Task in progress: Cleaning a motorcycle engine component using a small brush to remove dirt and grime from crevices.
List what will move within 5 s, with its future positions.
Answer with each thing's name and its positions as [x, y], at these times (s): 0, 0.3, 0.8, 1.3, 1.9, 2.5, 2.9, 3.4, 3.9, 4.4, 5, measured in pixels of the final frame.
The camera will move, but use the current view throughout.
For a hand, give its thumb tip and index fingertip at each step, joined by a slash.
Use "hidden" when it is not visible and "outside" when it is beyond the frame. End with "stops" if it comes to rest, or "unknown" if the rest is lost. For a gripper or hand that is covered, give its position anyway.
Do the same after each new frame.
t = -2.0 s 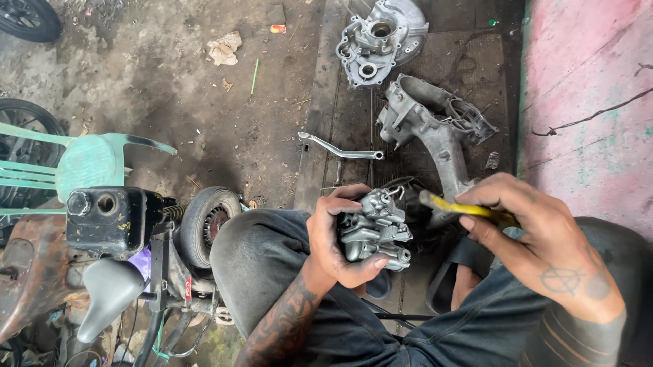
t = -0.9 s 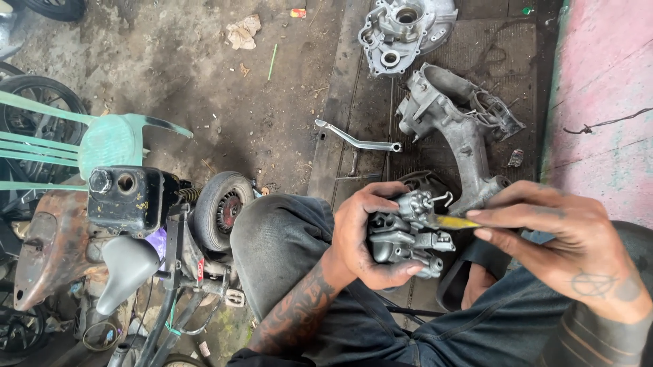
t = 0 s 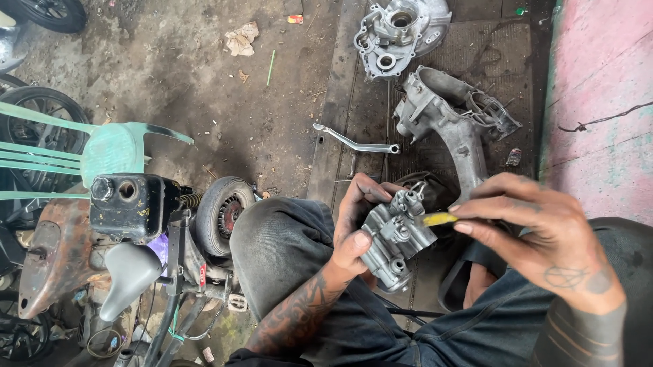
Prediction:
silver metal carburetor: [396, 238] [390, 230] [377, 218] [381, 204] [376, 195] [352, 195] [352, 192] [352, 196] [346, 188] [347, 195] [334, 192]
small yellow brush: [453, 216] [457, 200] [449, 219] [472, 186] [423, 205] [384, 225] [400, 259] [404, 209] [415, 246] [419, 253] [397, 254]
left hand: [369, 236]/[385, 200] [357, 217]/[384, 196] [341, 205]/[371, 187] [337, 185]/[385, 164] [332, 187]/[351, 167] [311, 198]/[338, 163] [313, 195]/[339, 163] [309, 201]/[323, 166] [305, 198]/[325, 162] [304, 201]/[324, 162] [291, 195]/[327, 157]
right hand: [460, 230]/[453, 214] [460, 216]/[456, 199] [453, 232]/[453, 220] [477, 191]/[480, 187] [428, 221]/[426, 198] [393, 251]/[387, 230] [415, 278]/[398, 259] [409, 235]/[410, 219] [419, 265]/[421, 259] [410, 238]/[406, 224] [411, 279]/[405, 263]

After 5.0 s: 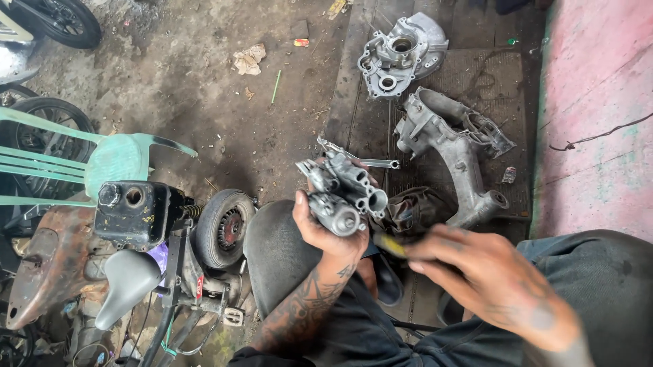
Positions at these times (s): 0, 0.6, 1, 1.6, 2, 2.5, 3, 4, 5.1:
silver metal carburetor: [342, 194] [383, 199] [392, 201] [400, 210] [407, 216] [414, 241] [394, 233] [395, 245] [399, 247]
small yellow brush: [400, 250] [438, 222] [443, 214] [447, 221] [476, 201] [497, 187] [469, 204] [477, 235] [477, 236]
left hand: [301, 195]/[336, 161] [345, 179]/[381, 164] [363, 174]/[398, 172] [372, 182]/[405, 176] [381, 200]/[405, 183] [385, 228]/[409, 201] [362, 201]/[402, 194] [363, 205]/[406, 210] [369, 194]/[417, 216]
right hand: [412, 273]/[407, 258] [447, 233]/[443, 227] [448, 216]/[443, 213] [456, 227]/[452, 221] [483, 209]/[481, 201] [506, 188]/[500, 189] [486, 208]/[473, 198] [496, 239]/[482, 230] [485, 235]/[478, 232]

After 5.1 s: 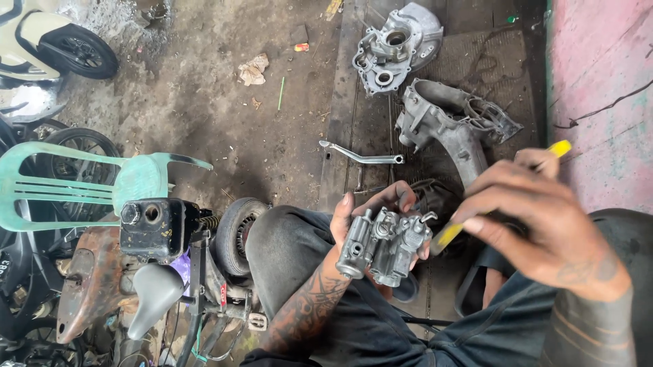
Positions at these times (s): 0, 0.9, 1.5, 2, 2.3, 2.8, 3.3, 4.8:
silver metal carburetor: [384, 245] [382, 229] [393, 239] [388, 232] [394, 230] [396, 230] [411, 228] [406, 230]
small yellow brush: [456, 228] [410, 214] [423, 226] [454, 222] [421, 218] [419, 211] [423, 208] [460, 225]
left hand: [349, 195]/[400, 213] [380, 262]/[345, 216] [394, 271]/[356, 224] [401, 271]/[355, 232] [413, 262]/[368, 229] [401, 255]/[359, 220] [415, 253]/[374, 218] [421, 263]/[386, 231]
right hand: [463, 227]/[457, 224] [439, 239]/[417, 214] [465, 245]/[430, 225] [483, 235]/[462, 220] [443, 230]/[430, 212] [443, 221]/[427, 207] [448, 218]/[430, 204] [452, 235]/[450, 235]

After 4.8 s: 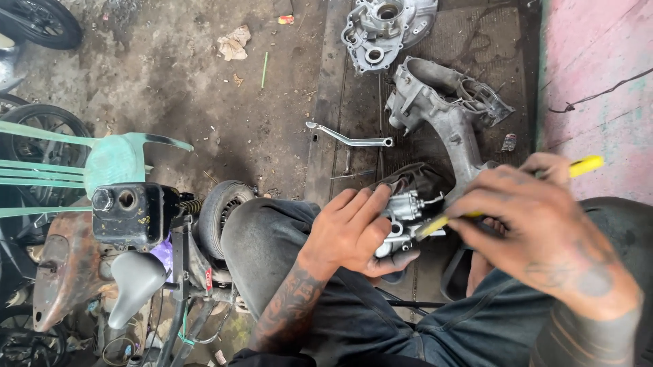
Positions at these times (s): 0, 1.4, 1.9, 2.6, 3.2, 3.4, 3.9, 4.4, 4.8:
silver metal carburetor: [402, 221] [417, 166] [409, 175] [347, 156] [327, 153] [342, 159] [367, 168] [376, 178] [376, 175]
small yellow brush: [459, 216] [422, 213] [429, 220] [440, 187] [401, 163] [396, 176] [393, 153] [417, 170] [469, 148]
left hand: [418, 256]/[380, 223] [403, 192]/[355, 134] [394, 187]/[396, 146] [321, 149]/[354, 132] [310, 156]/[319, 138] [324, 161]/[337, 134] [349, 166]/[361, 143] [362, 174]/[379, 161] [360, 172]/[382, 159]
right hand: [450, 226]/[449, 226] [460, 139]/[423, 137] [439, 155]/[436, 136] [431, 148]/[418, 151] [417, 192]/[401, 179] [418, 187]/[400, 152] [424, 181]/[401, 163] [463, 187]/[432, 171] [498, 169]/[481, 145]

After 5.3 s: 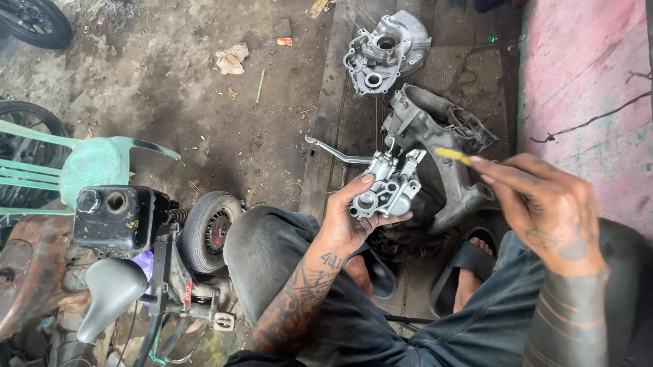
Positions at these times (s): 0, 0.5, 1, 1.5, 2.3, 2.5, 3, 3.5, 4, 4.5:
silver metal carburetor: [386, 186] [384, 185] [381, 186] [381, 194] [383, 198] [383, 199] [385, 199] [384, 199] [379, 196] [380, 195]
small yellow brush: [461, 158] [442, 167] [441, 171] [505, 148] [507, 156] [452, 185] [449, 188] [451, 186] [510, 154] [505, 187]
left hand: [371, 178]/[394, 172] [371, 178]/[390, 172] [367, 178]/[386, 169] [364, 189]/[385, 174] [366, 192]/[384, 177] [370, 193]/[381, 180] [385, 203]/[378, 179] [379, 199]/[376, 178] [373, 194]/[372, 175] [372, 194]/[371, 173]
right hand: [492, 173]/[475, 159] [472, 183]/[455, 167] [472, 186]/[456, 172] [526, 166]/[520, 147] [518, 162]/[519, 155] [464, 185]/[467, 180] [457, 189]/[468, 184] [457, 190]/[467, 181] [508, 157]/[523, 156] [519, 168]/[499, 189]

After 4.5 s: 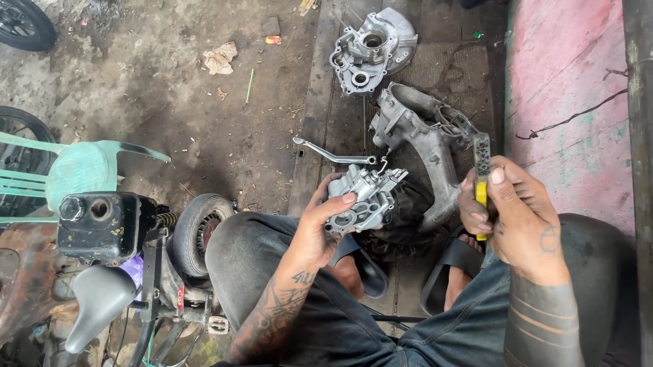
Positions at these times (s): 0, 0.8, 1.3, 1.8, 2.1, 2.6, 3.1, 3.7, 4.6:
silver metal carburetor: [360, 199] [360, 198] [363, 199] [342, 196] [340, 200] [411, 234] [438, 238] [437, 238] [356, 185]
small yellow brush: [482, 190] [474, 197] [471, 197] [459, 227] [523, 298] [648, 313] [533, 260] outside [470, 177]
left hand: [351, 199]/[351, 176] [350, 199]/[351, 177] [356, 197]/[352, 179] [331, 195]/[327, 173] [332, 200]/[332, 179] [413, 258]/[401, 212] [440, 277]/[420, 219] [438, 271]/[429, 213] [370, 206]/[349, 170]
right hand: [494, 171]/[476, 192] [488, 181]/[463, 197] [487, 188]/[472, 199] [472, 226]/[445, 205] [537, 300]/[502, 282] outside/[643, 300] [535, 281]/[540, 264] outside [477, 203]/[477, 176]

